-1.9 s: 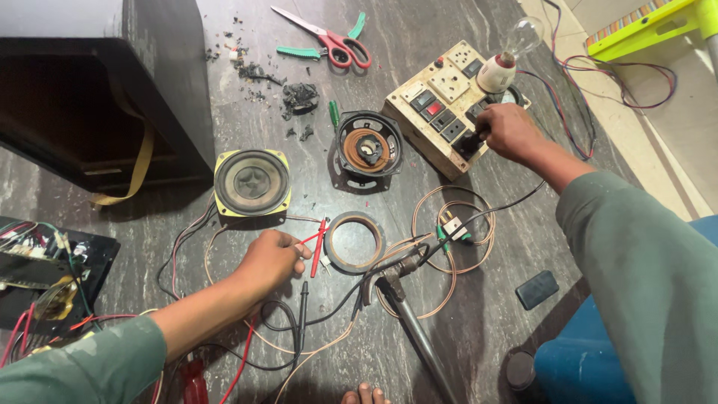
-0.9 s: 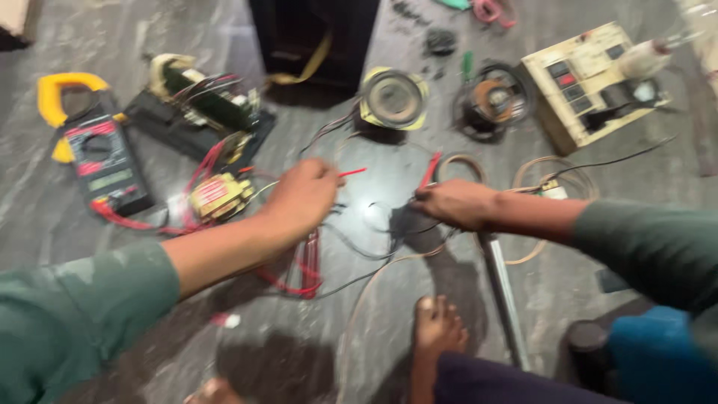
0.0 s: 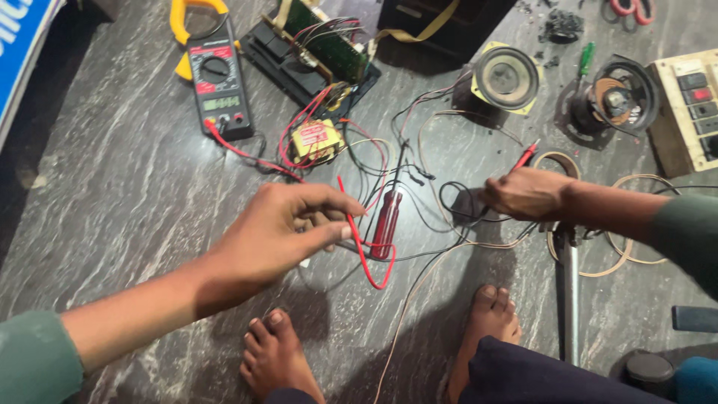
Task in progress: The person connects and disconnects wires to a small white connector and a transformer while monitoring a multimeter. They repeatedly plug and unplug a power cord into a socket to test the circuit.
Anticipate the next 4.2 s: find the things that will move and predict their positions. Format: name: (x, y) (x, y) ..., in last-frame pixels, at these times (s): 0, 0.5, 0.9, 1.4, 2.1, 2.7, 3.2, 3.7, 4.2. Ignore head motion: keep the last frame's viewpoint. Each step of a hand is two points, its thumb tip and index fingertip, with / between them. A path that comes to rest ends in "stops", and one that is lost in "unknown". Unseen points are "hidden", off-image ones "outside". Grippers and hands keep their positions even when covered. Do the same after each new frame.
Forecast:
red test lead wire: (357, 238) (265, 290) (257, 271) (284, 249) (286, 247) (294, 249) (298, 249) (300, 244) (311, 237)
black test lead wire: (454, 196) (448, 199) (434, 185) (413, 192) (412, 196) (417, 205) (416, 208) (412, 213) (406, 216)
left hand: (343, 230)/(356, 215) (244, 274)/(243, 257) (245, 230)/(247, 222) (261, 219)/(274, 204) (266, 217)/(279, 202) (281, 219)/(289, 208) (283, 223)/(293, 208) (284, 228)/(305, 205) (280, 213)/(304, 211)
right hand: (502, 204)/(486, 190) (455, 204)/(453, 182) (356, 196)/(359, 199) (339, 205)/(345, 206) (336, 209)/(344, 209) (349, 216)/(350, 213) (346, 220)/(350, 214) stops

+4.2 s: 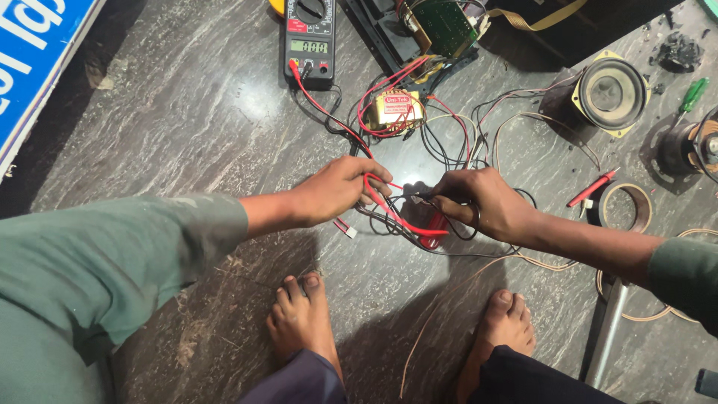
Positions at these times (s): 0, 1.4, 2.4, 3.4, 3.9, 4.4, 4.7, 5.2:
red test lead wire: (388, 211) (399, 233) stops
left hand: (364, 179)/(386, 182) (387, 190)/(388, 190) stops

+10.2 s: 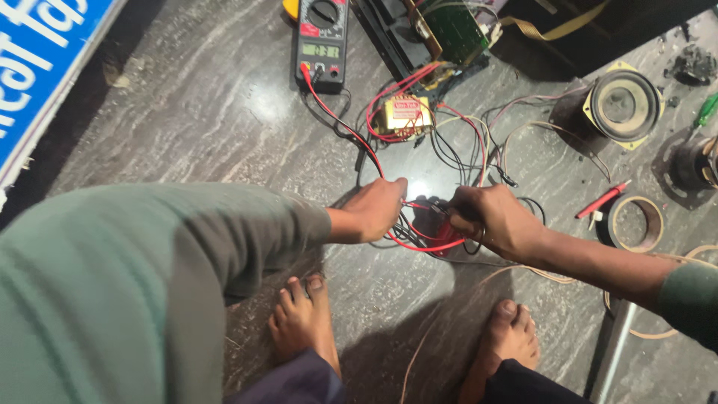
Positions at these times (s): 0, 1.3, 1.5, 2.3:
black test lead wire: (479, 229) (491, 224) stops

